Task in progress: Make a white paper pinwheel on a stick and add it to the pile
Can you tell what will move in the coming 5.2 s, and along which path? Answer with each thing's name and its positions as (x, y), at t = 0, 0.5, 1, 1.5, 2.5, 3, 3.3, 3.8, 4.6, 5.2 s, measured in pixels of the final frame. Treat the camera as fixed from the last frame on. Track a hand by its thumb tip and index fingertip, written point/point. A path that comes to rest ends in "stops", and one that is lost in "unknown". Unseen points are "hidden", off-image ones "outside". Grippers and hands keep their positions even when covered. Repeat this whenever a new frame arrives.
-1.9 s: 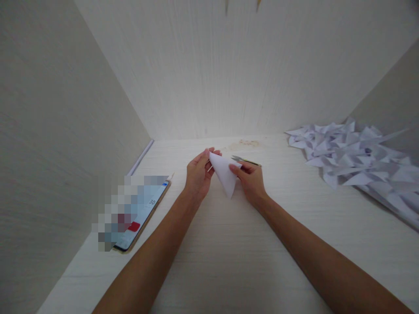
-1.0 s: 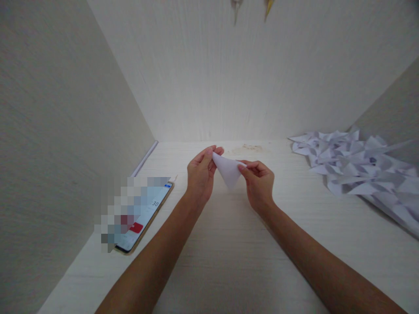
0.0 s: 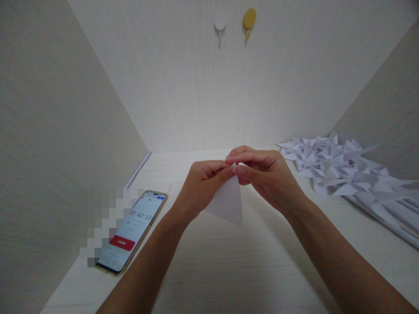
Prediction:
white paper square: (227, 199) (234, 198) (238, 190) (235, 190) (234, 189) (234, 189) (234, 189) (231, 186) stops
left hand: (242, 166)/(246, 175) (251, 178)/(250, 178) (259, 191)/(251, 178) (249, 194)/(250, 191) (245, 196)/(246, 192) (246, 195)/(247, 193) (246, 196)/(247, 194) (243, 192)/(243, 189) (239, 190)/(237, 195) (240, 190)/(235, 197)
right hand: (232, 168)/(229, 164) (239, 158)/(240, 157) (237, 159)/(238, 159) (237, 165)/(231, 163) (232, 164)/(234, 164) (232, 165)/(237, 168) (231, 164)/(239, 170) (230, 161)/(230, 170) (225, 165)/(225, 176) (229, 163)/(223, 173)

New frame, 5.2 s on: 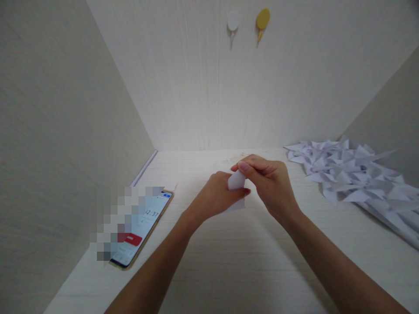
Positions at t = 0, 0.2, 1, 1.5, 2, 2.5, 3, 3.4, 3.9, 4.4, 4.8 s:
white paper square: (236, 186) (236, 184) (216, 178) (214, 175) (212, 172) (210, 171) (208, 171) (202, 171) (200, 174) (206, 175) (206, 173)
left hand: (248, 191)/(242, 198) (247, 191)/(241, 198) (212, 165)/(210, 162) (201, 151)/(208, 141) (199, 143)/(208, 144) (197, 141)/(206, 143) (195, 139)/(204, 144) (189, 136)/(196, 148) (192, 142)/(194, 151) (217, 163)/(214, 160) (217, 163)/(214, 163)
right hand: (238, 164)/(232, 173) (240, 161)/(229, 170) (236, 183)/(242, 181) (234, 178)/(237, 182) (233, 178)/(236, 181) (230, 178)/(235, 182) (230, 179)/(235, 183) (224, 182)/(230, 188) stops

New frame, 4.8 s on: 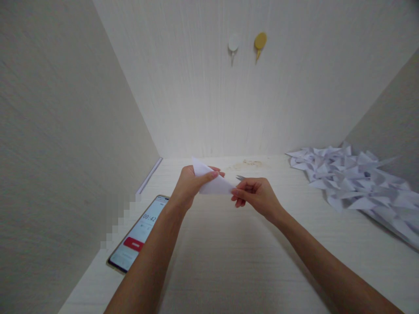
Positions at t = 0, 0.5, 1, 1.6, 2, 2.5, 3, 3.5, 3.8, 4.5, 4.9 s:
white paper square: (211, 181) (209, 181) (211, 181) (223, 197) (245, 208) (239, 227) (232, 211) (193, 210) (224, 212) (235, 201) (229, 192)
metal thread snips: (243, 178) (243, 178) (243, 178) (243, 178) (243, 178) (243, 178) (243, 178) (243, 178) (254, 183) (254, 189) (254, 187)
left hand: (221, 171)/(218, 171) (215, 160)/(215, 168) (184, 147)/(194, 156) (224, 172)/(223, 181) (184, 159)/(185, 166) (237, 219)/(242, 227) (217, 196)/(217, 199) (186, 189)/(181, 201) (220, 191)/(212, 201) (233, 193)/(222, 180) (233, 194)/(231, 194)
right hand: (228, 192)/(234, 195) (227, 192)/(233, 197) (229, 193)/(235, 199) (221, 183)/(230, 196) (250, 204)/(264, 217) (241, 219)/(252, 234) (243, 206)/(258, 223) (266, 194)/(270, 205) (250, 183)/(251, 180) (238, 190)/(246, 197) (245, 186)/(240, 191)

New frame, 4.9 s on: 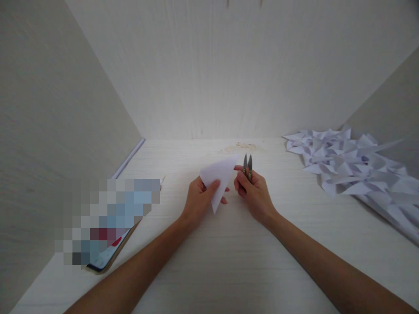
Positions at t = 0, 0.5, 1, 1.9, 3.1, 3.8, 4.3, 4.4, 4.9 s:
white paper square: (218, 177) (207, 165) (210, 168) (206, 166) (227, 190) stops
metal thread snips: (247, 171) (227, 191) (228, 197) (230, 187) (249, 176) (250, 177) (251, 177) stops
left hand: (223, 179)/(221, 179) (212, 173)/(210, 174) (214, 174)/(214, 175) (213, 173)/(213, 174) (227, 194)/(226, 186) (224, 190)/(224, 187) (224, 191)/(223, 187) (225, 190)/(223, 188) (222, 182)/(219, 188)
right hand: (237, 170)/(231, 176) (223, 188)/(221, 197) (223, 190)/(222, 197) (230, 177)/(229, 186) (243, 177)/(251, 180) (242, 177)/(248, 179) (241, 178)/(245, 177) (241, 179)/(246, 178) (243, 175)/(251, 181)

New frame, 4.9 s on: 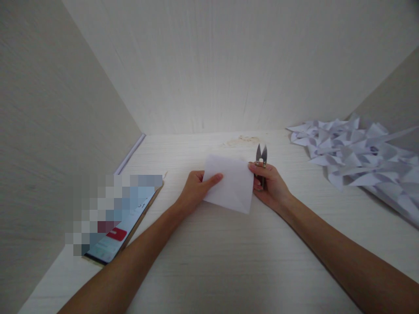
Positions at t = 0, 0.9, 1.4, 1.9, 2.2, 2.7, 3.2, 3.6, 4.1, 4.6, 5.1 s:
white paper square: (229, 182) (228, 173) (232, 160) (214, 138) (214, 130) (215, 139) (216, 143) (218, 141) (219, 139) (213, 143) (215, 144)
metal thread snips: (261, 166) (265, 165) (270, 165) (252, 169) (236, 178) stops
left hand: (225, 176)/(223, 182) (212, 161)/(214, 168) (212, 163)/(212, 171) (216, 149)/(211, 157) (221, 148)/(212, 155) (217, 152)/(212, 159) (218, 155)/(212, 162) (219, 154)/(214, 161) (222, 154)/(216, 161) (218, 150)/(212, 148) (221, 150)/(214, 149)
right hand: (246, 168)/(255, 174) (248, 163)/(257, 171) (254, 158)/(262, 168) (256, 153)/(237, 166) (235, 169)/(225, 175) (234, 173)/(224, 180) (232, 174)/(224, 181) (232, 174)/(225, 182) (232, 174)/(227, 182) (229, 177)/(224, 186) (232, 175)/(226, 183)

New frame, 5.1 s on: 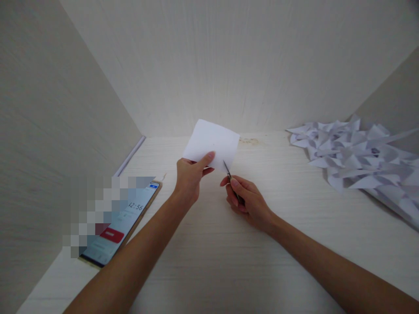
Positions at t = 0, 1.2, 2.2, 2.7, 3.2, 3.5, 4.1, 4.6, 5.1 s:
white paper square: (211, 147) (213, 146) (218, 150) (219, 151) (221, 153) (220, 153) (219, 154) (197, 129) (207, 136)
left hand: (217, 153)/(212, 151) (210, 152)/(204, 150) (213, 157)/(209, 154) (214, 157)/(210, 154) (216, 160)/(212, 158) (215, 161)/(213, 159) (215, 162)/(212, 160) (201, 144)/(198, 148) (216, 153)/(212, 154)

